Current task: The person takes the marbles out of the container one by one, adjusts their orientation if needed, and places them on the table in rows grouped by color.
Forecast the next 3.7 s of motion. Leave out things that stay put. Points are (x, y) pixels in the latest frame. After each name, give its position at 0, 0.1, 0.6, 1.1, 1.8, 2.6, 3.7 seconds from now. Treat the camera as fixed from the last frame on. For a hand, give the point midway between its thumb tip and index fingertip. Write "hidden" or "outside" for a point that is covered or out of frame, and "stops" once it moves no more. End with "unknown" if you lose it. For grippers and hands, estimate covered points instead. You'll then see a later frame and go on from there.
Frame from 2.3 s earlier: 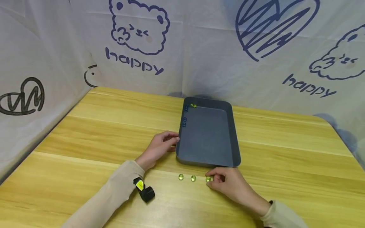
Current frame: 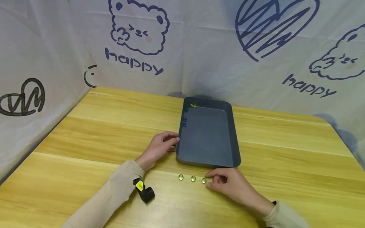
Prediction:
green glass marble: (194, 106) (194, 106) (194, 106) (194, 106) (195, 107) (191, 107) (202, 95)
right hand: (203, 177) (204, 175) (210, 109) (197, 103) (193, 107) (190, 108) (199, 96)

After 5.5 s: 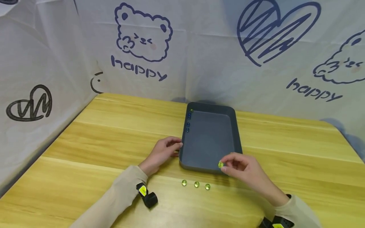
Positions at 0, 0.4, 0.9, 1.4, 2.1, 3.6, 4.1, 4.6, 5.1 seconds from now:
green glass marble: (221, 165) (221, 176) (220, 183) (221, 189) (220, 187) stops
right hand: (218, 164) (218, 174) (217, 180) (219, 185) (216, 184) stops

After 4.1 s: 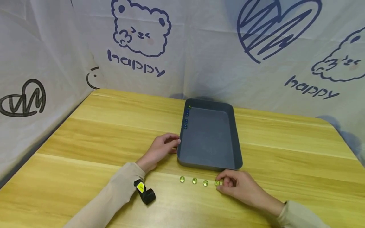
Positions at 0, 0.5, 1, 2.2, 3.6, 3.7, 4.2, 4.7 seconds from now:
right hand: (213, 181) (213, 182) (213, 181) (214, 181) (202, 93) (198, 95) (192, 104) (189, 107)

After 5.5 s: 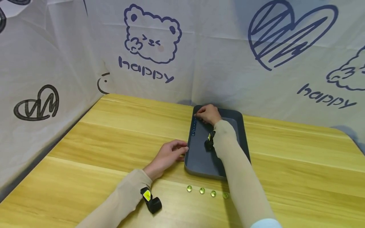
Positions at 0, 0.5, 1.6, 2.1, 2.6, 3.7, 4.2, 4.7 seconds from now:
green glass marble: (196, 115) (196, 115) (195, 106) (193, 108) (195, 118) (226, 132) (239, 141) (236, 154)
right hand: (194, 115) (194, 114) (193, 106) (191, 109) (193, 117) (222, 131) (234, 140) (231, 152)

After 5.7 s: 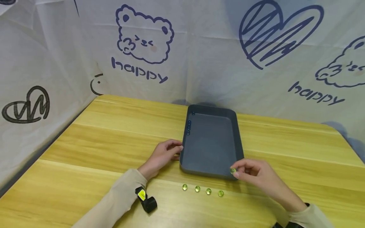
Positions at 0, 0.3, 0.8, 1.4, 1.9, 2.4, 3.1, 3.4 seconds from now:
green glass marble: (233, 171) (237, 177) (238, 186) (238, 195) stops
right hand: (229, 167) (232, 173) (235, 181) (236, 191) (231, 192) stops

